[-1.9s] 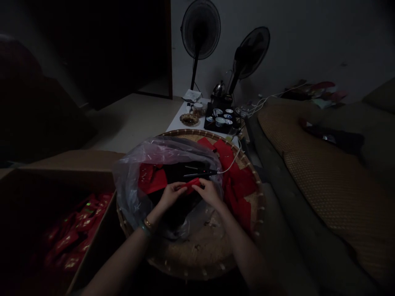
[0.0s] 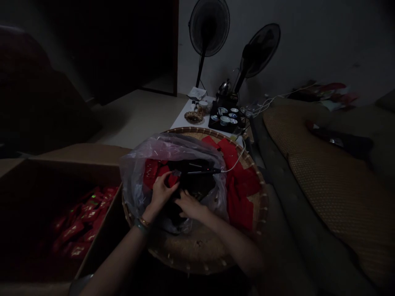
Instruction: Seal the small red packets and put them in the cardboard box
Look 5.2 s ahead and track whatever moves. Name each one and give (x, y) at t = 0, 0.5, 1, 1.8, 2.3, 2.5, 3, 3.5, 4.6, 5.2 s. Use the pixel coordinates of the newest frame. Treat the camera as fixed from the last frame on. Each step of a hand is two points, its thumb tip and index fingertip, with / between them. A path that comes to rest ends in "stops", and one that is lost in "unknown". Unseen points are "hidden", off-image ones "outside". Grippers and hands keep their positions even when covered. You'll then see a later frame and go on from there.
small red packet: (173, 180) (175, 180) (178, 184) (183, 189) stops
handful of dark tea leaves: hidden (188, 196) (195, 191) (199, 183) (192, 185) (191, 185) (187, 188) hidden hidden hidden
left hand: (177, 182)/(172, 172) (180, 184)/(173, 167) (183, 187)/(180, 172) (187, 196)/(187, 180) (187, 197)/(185, 177) (186, 196)/(185, 177) (187, 198)/(184, 176) (187, 198)/(184, 175) stops
right hand: (181, 215)/(172, 202) (186, 201)/(184, 196) (199, 185)/(193, 183) (201, 175)/(195, 176) (192, 189)/(185, 181) (192, 191)/(185, 182) (191, 189)/(179, 182) (194, 192)/(181, 188) (183, 197)/(183, 194) (209, 188)/(205, 183)

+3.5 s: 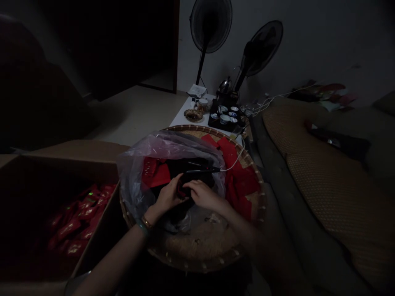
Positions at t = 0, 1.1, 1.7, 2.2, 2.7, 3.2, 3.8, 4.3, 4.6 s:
right hand: (193, 191)/(180, 187) (182, 196)/(182, 193) (208, 187)/(204, 182) (202, 189)/(201, 185) (200, 183)/(200, 181) (191, 185)/(187, 180) (186, 189)/(185, 188) (200, 189)/(197, 184) (199, 190)/(196, 182)

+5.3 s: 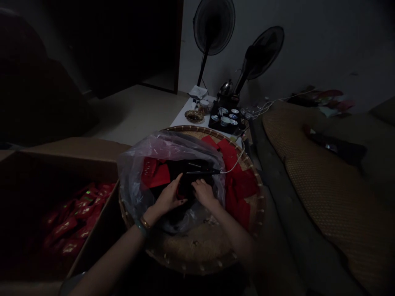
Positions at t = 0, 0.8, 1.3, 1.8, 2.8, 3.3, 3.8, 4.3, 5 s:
small red packet: (181, 192) (181, 192) (181, 192) (185, 187) (192, 192) (186, 196) (186, 195) (184, 198) (183, 199)
left hand: (185, 200)/(182, 173) (185, 200)/(182, 173) (185, 201)/(182, 174) (183, 198)/(181, 174) (191, 204)/(192, 191) (191, 207)/(190, 199) (189, 208)/(188, 201) (191, 201)/(190, 196) (192, 200)/(188, 196)
right hand: (197, 191)/(193, 187) (187, 188)/(184, 183) (183, 189)/(179, 187) (189, 187)/(188, 188) (191, 191)/(193, 193) (191, 199)/(193, 201) (190, 190)/(192, 190) (181, 186)/(188, 191) (182, 181)/(185, 183)

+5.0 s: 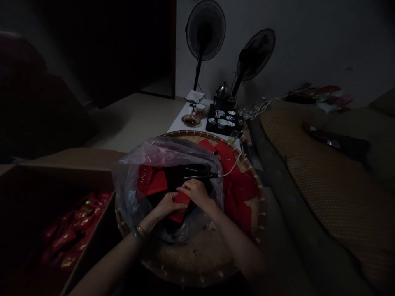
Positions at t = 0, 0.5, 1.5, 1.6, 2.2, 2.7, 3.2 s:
small red packet: (180, 206) (179, 195) (190, 192) stops
left hand: (189, 207)/(186, 202) (187, 194)/(184, 191) (198, 188)/(194, 186) (198, 188)/(194, 186) (198, 188)/(193, 186) (197, 188)/(193, 186) (198, 192)/(193, 190)
right hand: (179, 187)/(183, 189) (195, 179)/(194, 166) (194, 182)/(192, 175) (194, 182)/(192, 175) (194, 182)/(192, 175) (194, 181)/(193, 172) (188, 176)/(188, 173)

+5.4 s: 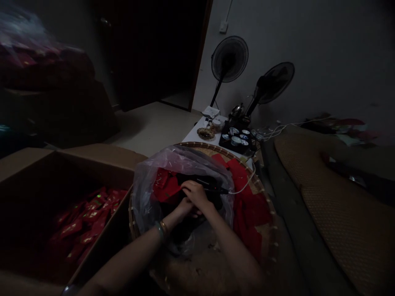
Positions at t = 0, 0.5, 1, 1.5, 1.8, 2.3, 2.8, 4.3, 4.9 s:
small red packet: (183, 191) (201, 198) (199, 200) (199, 200) (202, 199) (203, 200) (201, 199) (186, 195) (185, 195)
left hand: (198, 196)/(200, 202) (202, 198)/(204, 196) (202, 197)/(204, 197) (202, 198)/(203, 197) (202, 199)/(203, 199) (203, 202)/(203, 205) (194, 190)/(198, 191) (188, 199)/(185, 189) (188, 201)/(188, 187)
right hand: (185, 188)/(179, 189) (207, 190)/(206, 178) (205, 193)/(202, 183) (205, 193)/(202, 186) (206, 192)/(206, 194) (202, 199)/(203, 200) (202, 199)/(195, 195) (196, 211)/(190, 196) (197, 209)/(193, 203)

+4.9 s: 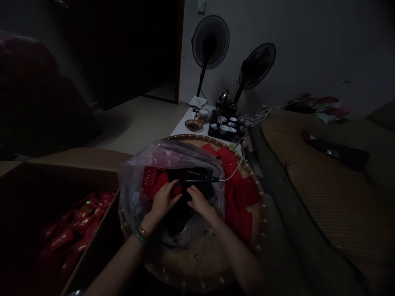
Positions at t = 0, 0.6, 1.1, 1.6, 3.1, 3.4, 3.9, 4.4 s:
handful of dark tea leaves: (188, 197) (192, 191) (196, 187) (193, 190) (187, 198) (186, 199) (183, 196) hidden
left hand: (180, 195)/(179, 181) (178, 193)/(178, 181) (181, 197)/(182, 187) (181, 198)/(182, 201) (177, 200)/(178, 188) stops
right hand: (191, 201)/(186, 196) (193, 193)/(191, 187) (203, 183)/(197, 180) (195, 200)/(192, 186) (189, 204)/(179, 198) (190, 204)/(179, 200) (186, 203)/(177, 196) (186, 194)/(182, 184)

